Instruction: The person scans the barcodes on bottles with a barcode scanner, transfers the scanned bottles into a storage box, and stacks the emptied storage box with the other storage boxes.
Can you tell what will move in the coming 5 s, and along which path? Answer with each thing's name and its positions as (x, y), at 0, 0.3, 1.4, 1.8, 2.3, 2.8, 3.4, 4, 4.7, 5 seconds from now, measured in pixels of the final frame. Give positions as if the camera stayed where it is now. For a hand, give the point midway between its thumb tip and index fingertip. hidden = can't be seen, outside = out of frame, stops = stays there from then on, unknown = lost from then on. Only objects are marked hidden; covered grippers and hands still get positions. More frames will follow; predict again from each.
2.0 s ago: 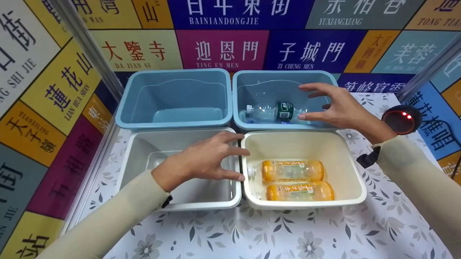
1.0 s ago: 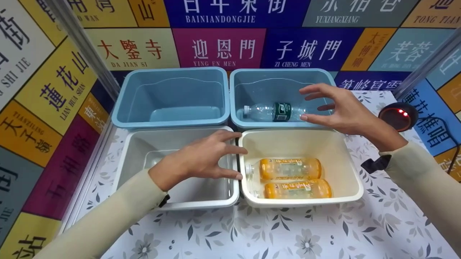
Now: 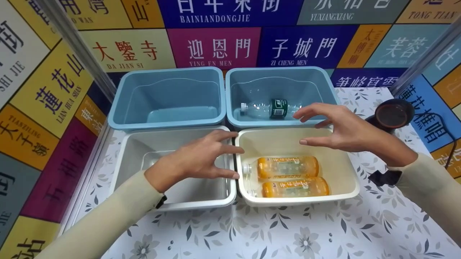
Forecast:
orange-labelled plastic bottle with white cap: (292, 188) (292, 188) (292, 188) (292, 188) (291, 189) (292, 189) (291, 183) (297, 161) (311, 145) (330, 131)
right hand: (302, 127) (297, 138) (288, 176) (290, 181) (292, 185) (292, 187) (294, 177) (301, 157) (321, 142) (341, 130)

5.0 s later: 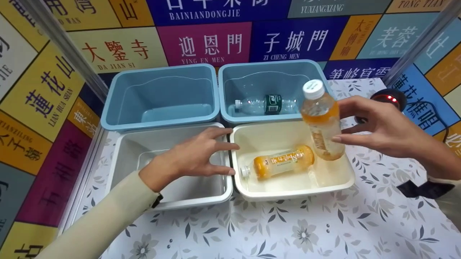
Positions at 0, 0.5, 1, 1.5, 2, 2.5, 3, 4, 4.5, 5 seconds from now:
orange-labelled plastic bottle with white cap: (323, 122) (353, 103) (376, 96) (382, 100) (383, 105) (384, 105) (383, 104) (379, 104) (377, 99) (372, 93)
right hand: (334, 122) (365, 104) (388, 94) (392, 97) (391, 102) (393, 103) (392, 102) (389, 102) (386, 97) (381, 92)

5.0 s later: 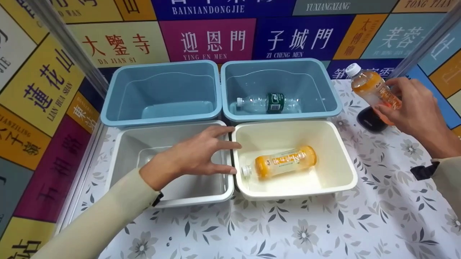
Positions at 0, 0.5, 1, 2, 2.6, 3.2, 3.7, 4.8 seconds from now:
orange-labelled plastic bottle with white cap: (376, 94) (367, 82) (350, 75) (297, 79) (281, 94) (275, 104) (273, 106) (279, 106)
right hand: (385, 93) (380, 82) (362, 75) (310, 78) (292, 93) (285, 101) (285, 100) (295, 94)

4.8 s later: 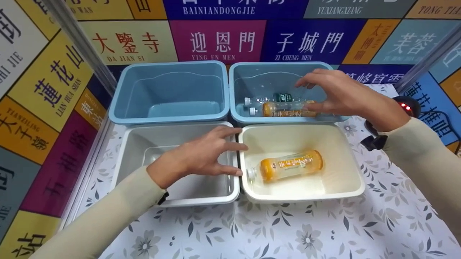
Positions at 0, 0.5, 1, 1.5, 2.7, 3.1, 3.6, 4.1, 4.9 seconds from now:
orange-labelled plastic bottle with white cap: (288, 166) (288, 166) (288, 166) (288, 166) (288, 166) (289, 165) (290, 167) (291, 156) (312, 137)
right hand: (304, 97) (300, 110) (296, 129) (290, 143) (281, 161) (279, 160) (279, 161) (283, 151) (309, 128)

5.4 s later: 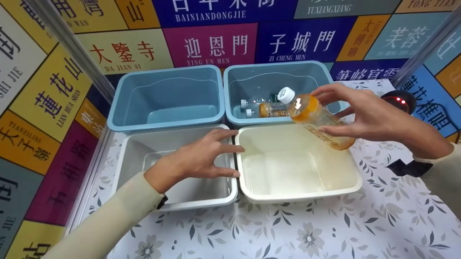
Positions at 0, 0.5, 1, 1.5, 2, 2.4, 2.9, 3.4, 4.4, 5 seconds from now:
orange-labelled plastic bottle with white cap: (319, 119) (338, 106) (354, 99) (370, 98) (380, 100) (387, 103) (392, 107) (393, 104) (372, 82) (339, 67)
right hand: (320, 110) (342, 96) (357, 87) (371, 83) (381, 86) (389, 88) (394, 92) (394, 89) (371, 66) (339, 64)

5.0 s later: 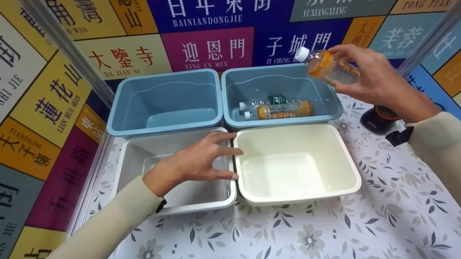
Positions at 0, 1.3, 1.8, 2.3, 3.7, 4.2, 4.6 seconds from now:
orange-labelled plastic bottle with white cap: (335, 69) (289, 75) (281, 78) (281, 79) (272, 94) stops
right hand: (335, 65) (291, 74) (282, 77) (281, 76) (278, 81) (276, 74) (280, 67)

